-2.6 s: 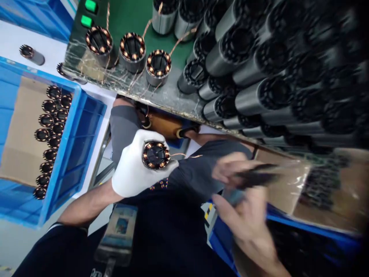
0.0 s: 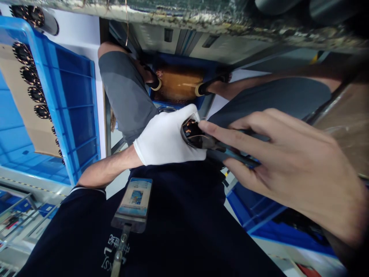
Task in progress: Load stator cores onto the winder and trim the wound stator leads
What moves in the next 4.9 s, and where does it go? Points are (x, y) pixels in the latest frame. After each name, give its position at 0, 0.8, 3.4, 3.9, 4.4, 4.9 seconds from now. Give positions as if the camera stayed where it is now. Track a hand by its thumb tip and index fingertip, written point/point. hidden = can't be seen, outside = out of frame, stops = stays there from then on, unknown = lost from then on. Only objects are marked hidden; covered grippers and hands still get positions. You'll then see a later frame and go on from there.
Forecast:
copper-wound stator: hidden hidden (75, 52) (157, 123) (159, 114) (201, 120)
teal-handled wire cutters: (226, 152) (228, 142) (190, 134) (195, 131) (197, 119) (245, 97)
right hand: (229, 148)/(204, 124) (233, 145)/(210, 121) (181, 141)/(177, 127) (184, 139)/(174, 110) (182, 124)/(175, 111) (193, 139)/(206, 111)

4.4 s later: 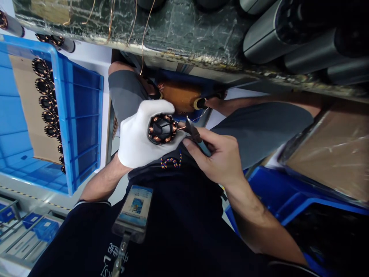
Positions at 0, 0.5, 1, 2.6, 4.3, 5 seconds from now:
copper-wound stator: (163, 129) (202, 137) (184, 148) (198, 152) (34, 137) hidden
teal-handled wire cutters: (197, 138) (239, 123) (230, 169) (227, 161) (184, 136) (191, 153)
left hand: (182, 142)/(172, 111) (186, 174)/(183, 125) (196, 174)/(202, 154) (207, 164)/(199, 153) (47, 128)/(24, 118) (101, 14)/outside
right hand: (184, 141)/(178, 129) (194, 156)/(206, 131) (219, 169)/(204, 143) (226, 160)/(204, 136) (177, 147)/(170, 133) (187, 162)/(177, 138)

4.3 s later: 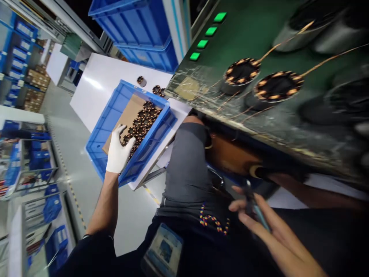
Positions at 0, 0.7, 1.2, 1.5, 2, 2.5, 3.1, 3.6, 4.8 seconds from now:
copper-wound stator: (240, 77) (218, 110) (231, 196) (233, 204) (239, 218) (271, 234) (262, 224) (273, 240) (287, 257)
teal-handled wire cutters: (254, 206) (262, 234) (284, 235) (286, 238) (278, 207) (304, 244) outside outside hidden
left hand: (136, 137)/(129, 126) (267, 128)/(239, 104) (250, 220)/(273, 189) (260, 231)/(276, 198) (280, 247)/(286, 217) (270, 267)/(272, 238) (287, 270)/(291, 246) (291, 268)/(286, 246) outside
right hand: (241, 214)/(233, 193) (253, 241)/(245, 204) (265, 240)/(265, 198) (263, 236)/(262, 202) (277, 220)/(246, 208) unknown

